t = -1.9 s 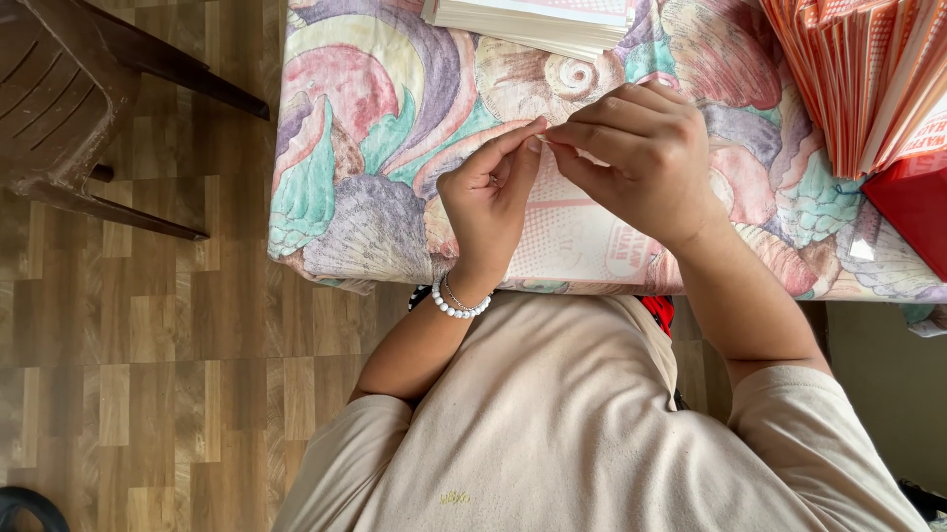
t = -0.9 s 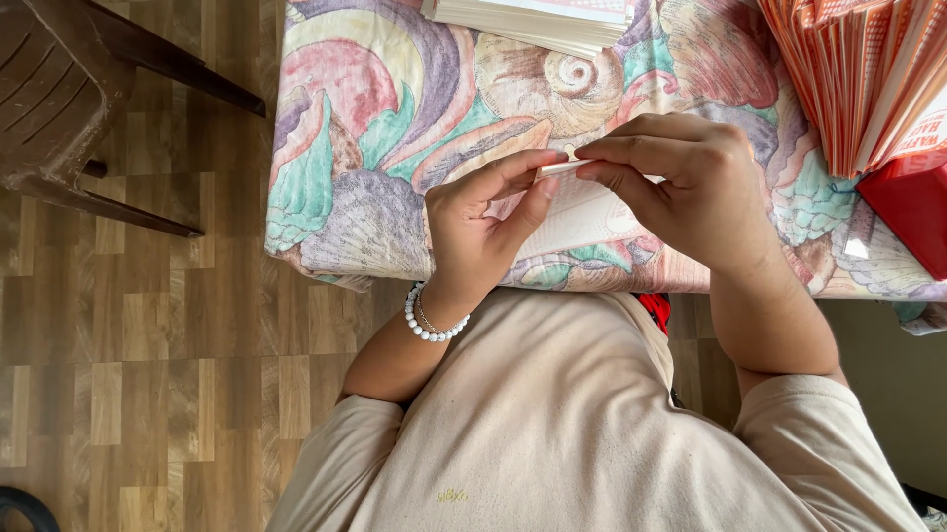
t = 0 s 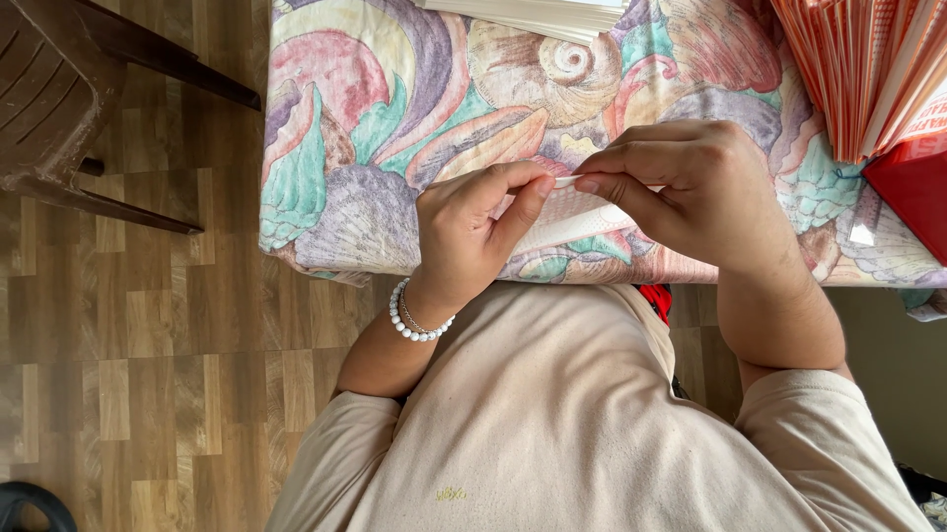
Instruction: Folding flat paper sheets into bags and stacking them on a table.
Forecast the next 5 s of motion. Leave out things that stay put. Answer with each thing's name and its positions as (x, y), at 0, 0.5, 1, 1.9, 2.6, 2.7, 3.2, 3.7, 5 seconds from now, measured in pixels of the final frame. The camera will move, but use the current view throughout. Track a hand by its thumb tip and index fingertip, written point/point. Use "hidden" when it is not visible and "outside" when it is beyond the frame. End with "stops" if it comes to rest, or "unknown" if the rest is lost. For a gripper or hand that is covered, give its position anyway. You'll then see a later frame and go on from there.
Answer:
orange-and-white printed paper bag: (570, 216) (576, 220) (625, 227) (565, 184) (550, 133) (551, 134) (579, 163) (572, 170) (571, 159)
left hand: (543, 183)/(544, 177) (523, 163)/(521, 171) (509, 178)/(505, 184) (433, 106)/(436, 114) (435, 68)/(441, 66) (434, 68)/(435, 99) (521, 207)/(519, 147) (530, 224)/(512, 150) (538, 264)/(510, 140)
right hand: (580, 179)/(581, 175) (622, 158)/(624, 156) (754, 161)/(721, 175) (879, 26)/(876, 37) (601, 116)/(612, 72) (603, 118)/(616, 69) (626, 156)/(673, 88) (535, 250)/(536, 212) (524, 91)/(525, 94)

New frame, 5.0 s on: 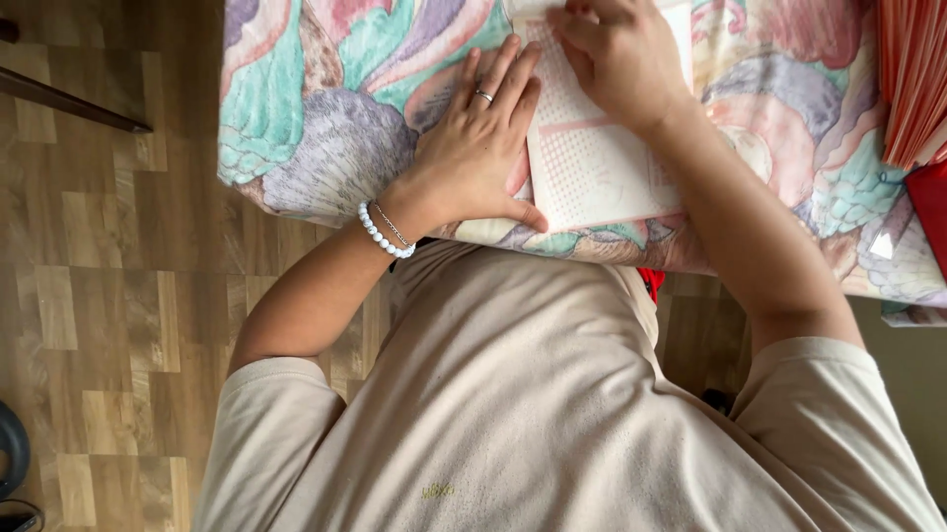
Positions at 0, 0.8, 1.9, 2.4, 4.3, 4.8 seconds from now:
left hand: (545, 236)/(537, 83) (564, 70)/(551, 14) (565, 74)/(562, 12) (594, 26)/outside (579, 35)/(596, 34) (584, 31)/(611, 21)
right hand: (562, 21)/(562, 24) (659, 15)/outside (723, 10)/(742, 32) outside unknown

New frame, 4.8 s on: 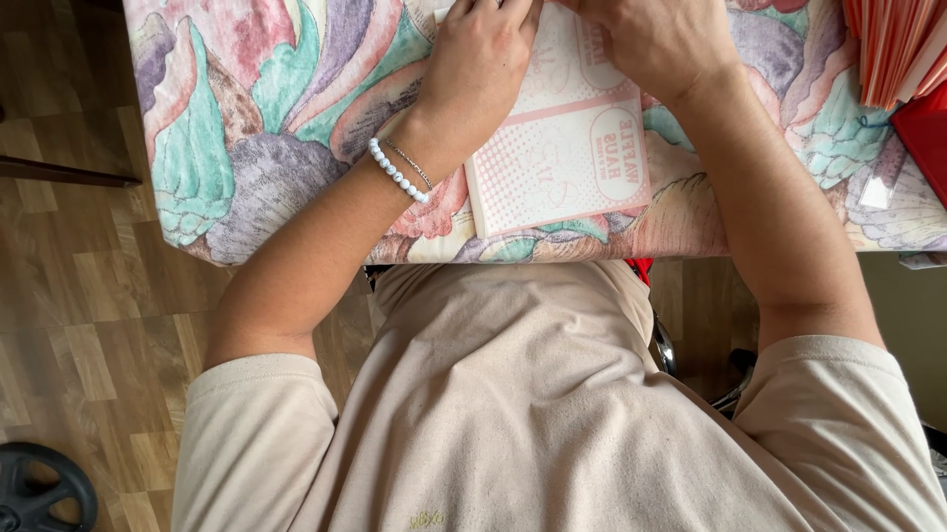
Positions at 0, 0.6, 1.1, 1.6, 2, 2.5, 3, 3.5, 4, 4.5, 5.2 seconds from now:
orange-and-white printed paper bag: (553, 109) (551, 110) (552, 118) (558, 138) (613, 139) (628, 161) (612, 269) (590, 284) (634, 266) (625, 294) (618, 312)
left hand: (501, 37)/(528, 21) (502, 7)/outside (515, 9)/outside (520, 47)/(520, 33) (474, 128)/(455, 50) (488, 170)/(495, 148) (482, 180)/(488, 190) (609, 205)/(670, 126) (553, 249)/(556, 234) (549, 267)/(546, 245) (555, 266)/(544, 257)

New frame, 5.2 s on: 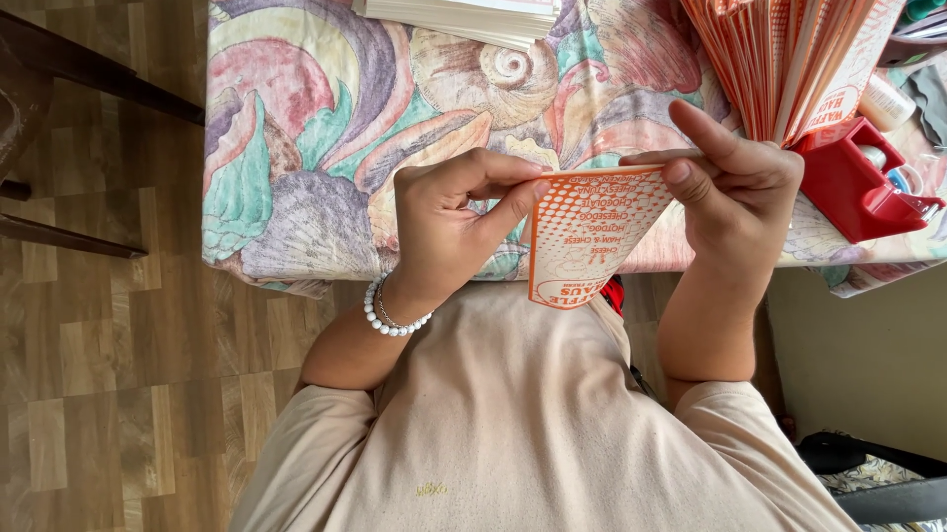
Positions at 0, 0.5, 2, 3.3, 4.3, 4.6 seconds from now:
orange-and-white printed paper bag: (589, 231) (565, 156) (533, 165) (535, 166) (540, 167) (545, 169)
left hand: (541, 182)/(533, 174) (494, 117)/(493, 120) (489, 212)/(487, 152) (487, 214)/(486, 151) (489, 216)/(491, 153) (492, 217)/(505, 158)
right hand: (668, 169)/(682, 108) (522, 176)/(576, 135) (525, 202)/(508, 209) (583, 142)/(591, 116) (559, 136)/(575, 126) (505, 153)/(504, 103)

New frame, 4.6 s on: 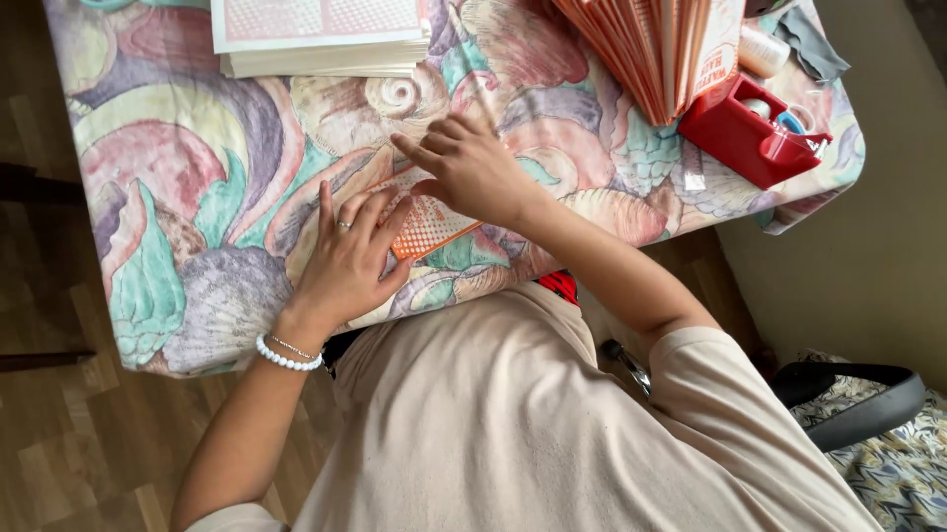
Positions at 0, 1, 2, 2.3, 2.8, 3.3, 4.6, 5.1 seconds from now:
orange-and-white printed paper bag: (451, 199) hidden (720, 13) stops
bunch of flat printed paper sheets: (318, 21) (318, 21) outside outside outside outside outside (372, 142)
left hand: (413, 257)/(409, 198) (359, 229)/(297, 168) (317, 42)/(298, 25) (312, 26)/outside (307, 3)/(285, 8) (307, 32)/(316, 41) (294, 27)/outside (317, 132)/(319, 150)
right hand: (413, 189)/(397, 140) outside (345, 4)/(368, 9) outside (344, 34)/outside outside (351, 127)/(305, 74) (441, 134)/(450, 80)

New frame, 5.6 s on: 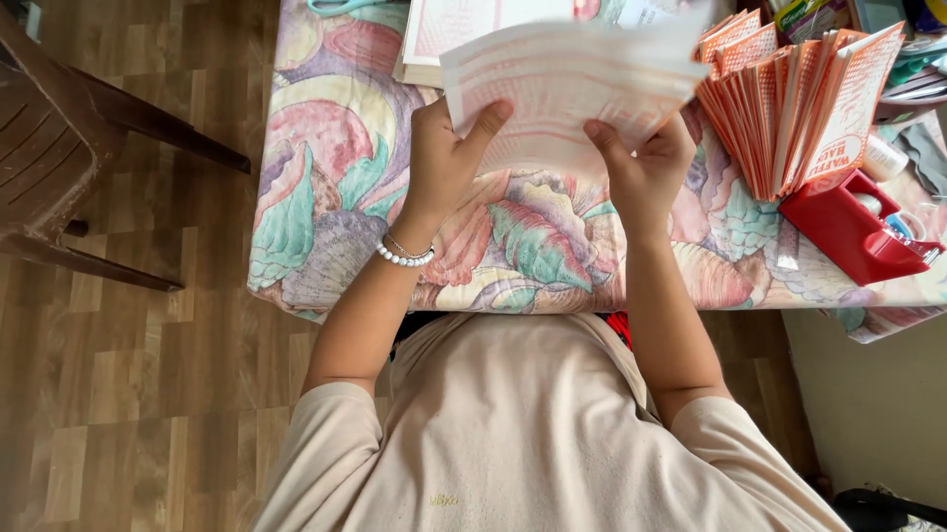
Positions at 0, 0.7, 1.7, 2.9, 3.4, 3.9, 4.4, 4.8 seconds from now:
bunch of flat printed paper sheets: (565, 96) (561, 133) (566, 139) (549, 134) (543, 155) (540, 148) (536, 138) (534, 140)
left hand: (504, 106)/(500, 116) (501, 126)/(486, 99) (482, 126)/(486, 127) (545, 115)/(529, 77) (447, 130)/(455, 135) (445, 143)/(456, 143) stops
right hand: (589, 122)/(618, 125) (589, 151)/(616, 129) (599, 156)/(618, 141) (594, 120)/(604, 106) (596, 146)/(609, 142) (578, 161)/(597, 151) (580, 156)/(598, 149) (575, 163)/(608, 129)

